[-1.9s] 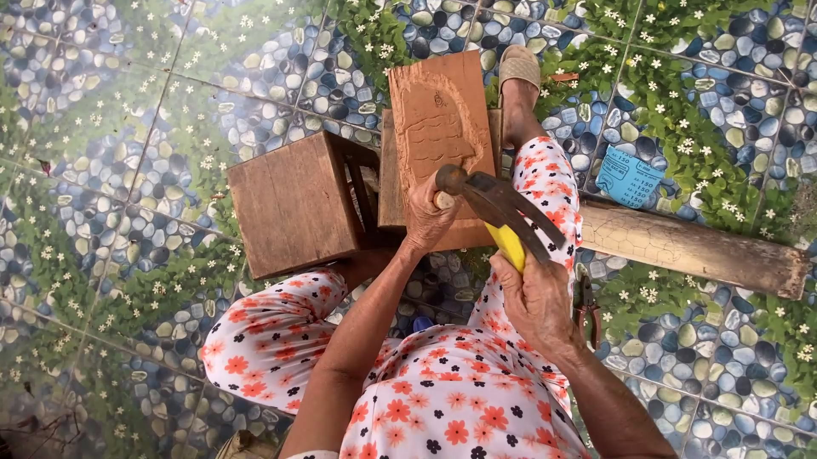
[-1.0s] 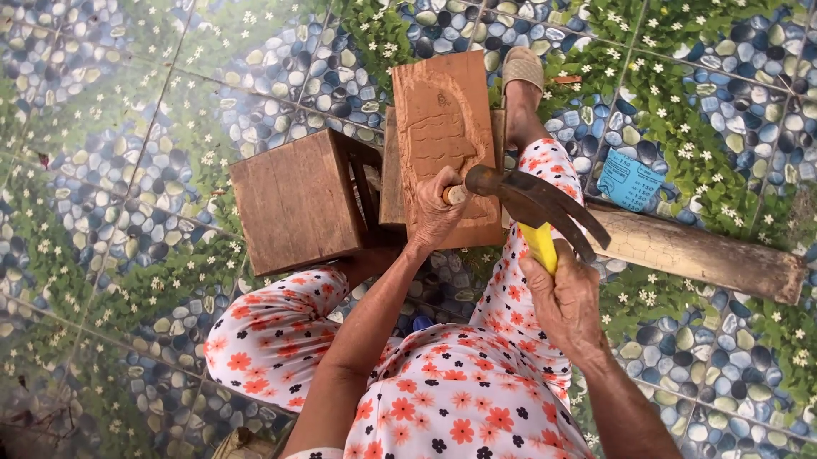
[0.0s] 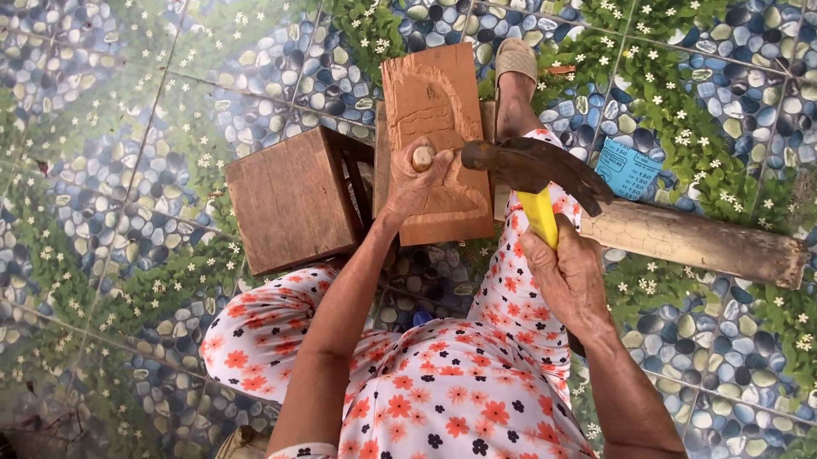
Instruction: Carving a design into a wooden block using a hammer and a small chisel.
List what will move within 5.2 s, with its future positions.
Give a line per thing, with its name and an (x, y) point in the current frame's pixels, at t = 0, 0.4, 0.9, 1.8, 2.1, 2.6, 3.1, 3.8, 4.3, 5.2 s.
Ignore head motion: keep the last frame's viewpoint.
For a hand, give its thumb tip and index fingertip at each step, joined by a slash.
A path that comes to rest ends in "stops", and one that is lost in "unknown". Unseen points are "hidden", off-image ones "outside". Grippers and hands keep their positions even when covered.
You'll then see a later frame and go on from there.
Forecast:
claw hammer with yellow and black handle: (539, 210) (537, 193) (509, 143) (488, 179) (545, 154) (549, 144) (549, 122) (709, 111) (581, 105) (515, 121)
left hand: (452, 154)/(436, 166) (445, 145)/(429, 152) (441, 144)/(427, 158) (440, 148)/(429, 162) (445, 152)/(430, 163) (442, 151)/(427, 158) (437, 144)/(423, 160) (440, 148)/(426, 162) (436, 144)/(416, 165) (436, 144)/(423, 160)
right hand: (529, 238)/(534, 253) (542, 220)/(531, 228) (515, 174)/(517, 173) (491, 208)/(493, 211) (550, 187)/(540, 203) (548, 180)/(537, 190) (558, 161)/(545, 179) (687, 143)/(618, 144) (581, 143)/(558, 164) (522, 154)/(528, 174)

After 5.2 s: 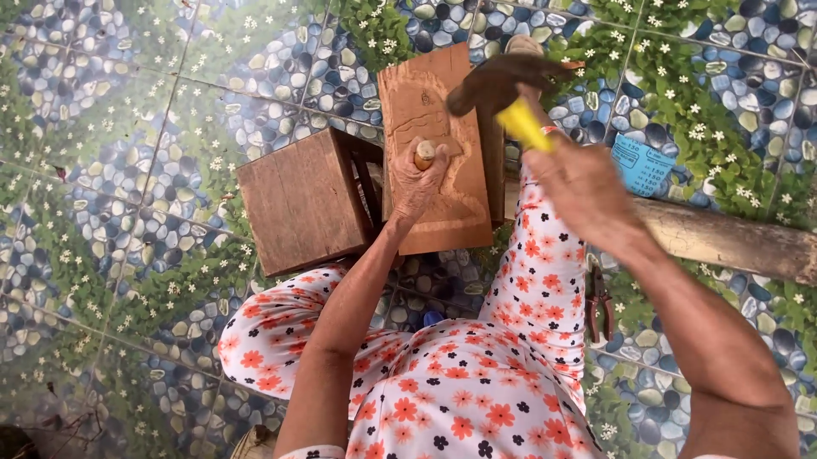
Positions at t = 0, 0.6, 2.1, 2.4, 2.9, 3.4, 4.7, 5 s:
claw hammer with yellow and black handle: (522, 124) (486, 154) (584, 205) (582, 210) (610, 209) (598, 210) stops
small wooden-handled chisel: (424, 156) (418, 156) (464, 176) (455, 166) (371, 184) (363, 233) (383, 249) (375, 234)
left hand: (444, 146)/(430, 162) (447, 150)/(433, 150) (496, 166)/(484, 167) (490, 156)/(480, 156) (385, 162)/(380, 176) (380, 219)/(366, 218) (399, 235)/(389, 235) (386, 229)/(380, 224)
right hand: (530, 156)/(535, 177) (498, 178)/(503, 184) (581, 207)/(560, 223) (585, 211)/(560, 227) (588, 219)/(584, 234) (574, 217)/(572, 236) stops

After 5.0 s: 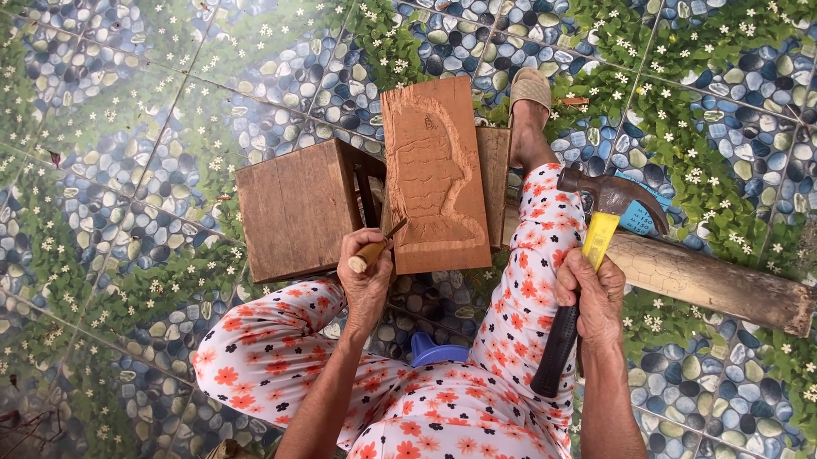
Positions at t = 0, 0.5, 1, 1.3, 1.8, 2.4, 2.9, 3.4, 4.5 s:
claw hammer with yellow and black handle: (596, 242) (597, 242) (596, 241) (595, 241) (594, 239) (556, 236) (552, 233) (555, 227) (562, 230)
small wooden-handled chisel: (374, 250) (374, 227) (379, 213) (387, 207) (411, 174) (437, 169) (430, 169) stops
left hand: (385, 245)/(380, 240) (389, 224)/(376, 217) (400, 211)/(385, 206) (407, 206)/(390, 201) (431, 187)/(407, 182) (446, 190)/(433, 171) (439, 189)/(426, 170) (438, 187)/(426, 171) (457, 164)/(434, 178)
right hand: (572, 249)/(571, 267) (572, 250)/(570, 268) (572, 249)/(569, 267) (571, 250)/(570, 266) (570, 247)/(568, 266) (541, 242)/(536, 258) (534, 239)/(530, 255) (535, 239)/(532, 254) (544, 241)/(541, 251)

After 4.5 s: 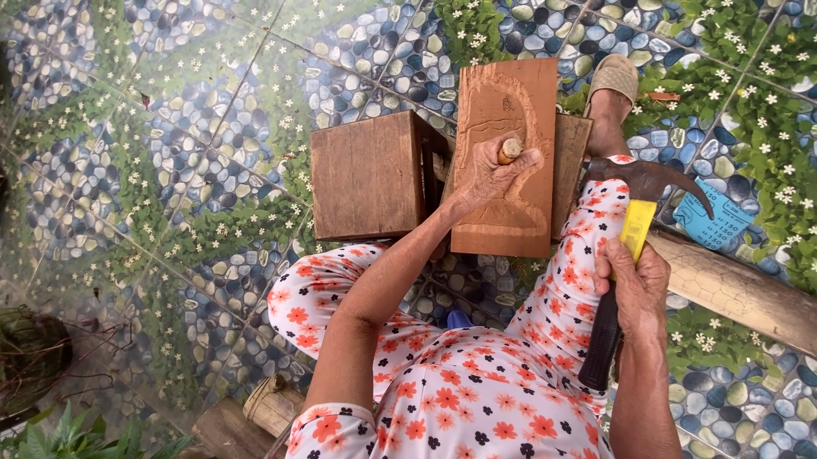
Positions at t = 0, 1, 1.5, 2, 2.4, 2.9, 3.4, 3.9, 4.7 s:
claw hammer with yellow and black handle: (633, 233) (629, 235) (642, 179) (621, 162) (625, 145) (677, 142) (626, 156) (627, 144) (648, 194)
left hand: (535, 152)/(508, 164) (540, 154)/(525, 153) (545, 159)/(531, 156) (541, 161)/(527, 156) (541, 161)/(528, 154) (534, 157)/(523, 154) (532, 154)/(514, 161) (532, 153)/(514, 160) (521, 147)/(507, 155)
right hand: (611, 241)/(606, 251) (606, 240)/(599, 254) (629, 202)/(615, 198) (608, 186)/(596, 182) (618, 175)/(601, 177) (656, 171)/(643, 172) (615, 182)/(605, 186) (625, 179)/(617, 185) (637, 208)/(626, 218)

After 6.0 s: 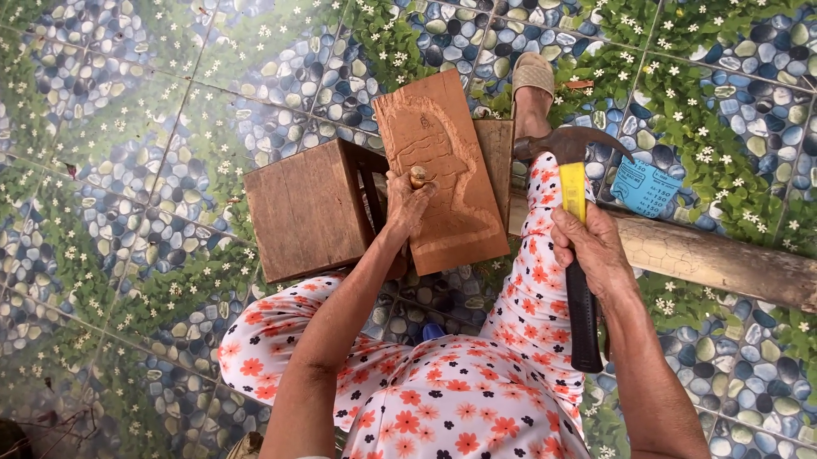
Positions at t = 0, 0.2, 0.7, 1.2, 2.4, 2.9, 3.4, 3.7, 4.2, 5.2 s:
claw hammer with yellow and black handle: (573, 198) (586, 200) (573, 201) (580, 200) (602, 178) (656, 123) (709, 105) (637, 142) (683, 118) (693, 134)
small wooden-handled chisel: (417, 179) (433, 174) (444, 152) (463, 145) (492, 151) (502, 154) (504, 155) (505, 155) (507, 157) (511, 161)
carved wooden block: (440, 172) (455, 168) (481, 161) stops
left hand: (435, 186)/(424, 189) (449, 185)/(436, 184) (450, 149)/(449, 146) (495, 143)/(478, 155) (518, 161)/(507, 148) (507, 160)/(506, 162) (520, 157)/(509, 161) (520, 160)/(516, 152) (509, 168)/(513, 153) (524, 168)/(515, 156)
right hand: (556, 210)/(557, 221) (567, 209)/(566, 218) (554, 214)/(552, 222) (560, 212)/(559, 219) (593, 196)/(581, 206) (636, 149)/(628, 158) (673, 129)/(671, 142) (623, 169)/(620, 172) (658, 151)/(655, 153) (671, 162)/(661, 159)

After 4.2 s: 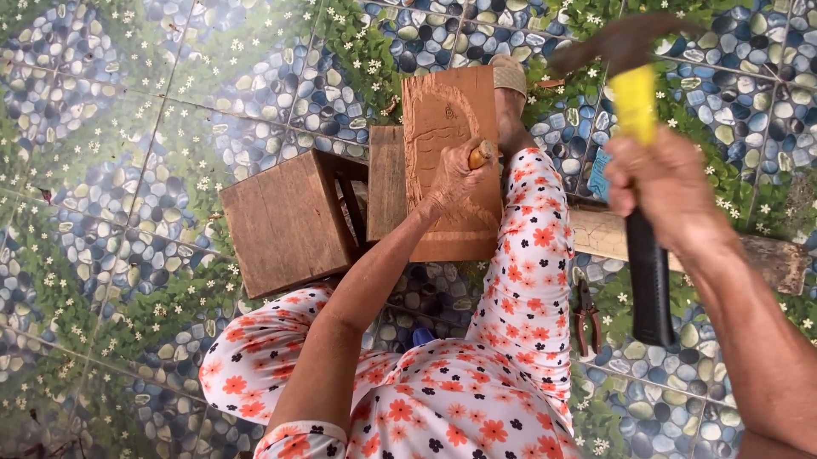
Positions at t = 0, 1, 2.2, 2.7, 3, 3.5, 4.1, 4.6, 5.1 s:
claw hammer with yellow and black handle: (634, 111) (645, 125) (630, 199) (548, 191) (596, 117) (574, 131) (758, 91) (592, 141) (612, 170)
small wooden-handled chisel: (479, 157) (483, 160) (467, 160) (438, 152) (448, 156) (448, 160) (449, 162) (454, 161) (458, 169)
left hand: (481, 167)/(483, 153) (495, 166)/(486, 155) (488, 156)/(495, 149) (463, 150)/(449, 154) (472, 158)/(457, 153) (471, 163)/(458, 150) (469, 164)/(455, 167) (471, 164)/(462, 163) (488, 153)/(482, 154)
right hand: (614, 144)/(611, 145) (626, 154)/(618, 151) (613, 215)/(608, 226) (546, 206)/(539, 219) (589, 145)/(576, 157) (566, 157)/(559, 168) (703, 125)/(698, 140) (573, 170)/(579, 182) (593, 193)/(588, 202)

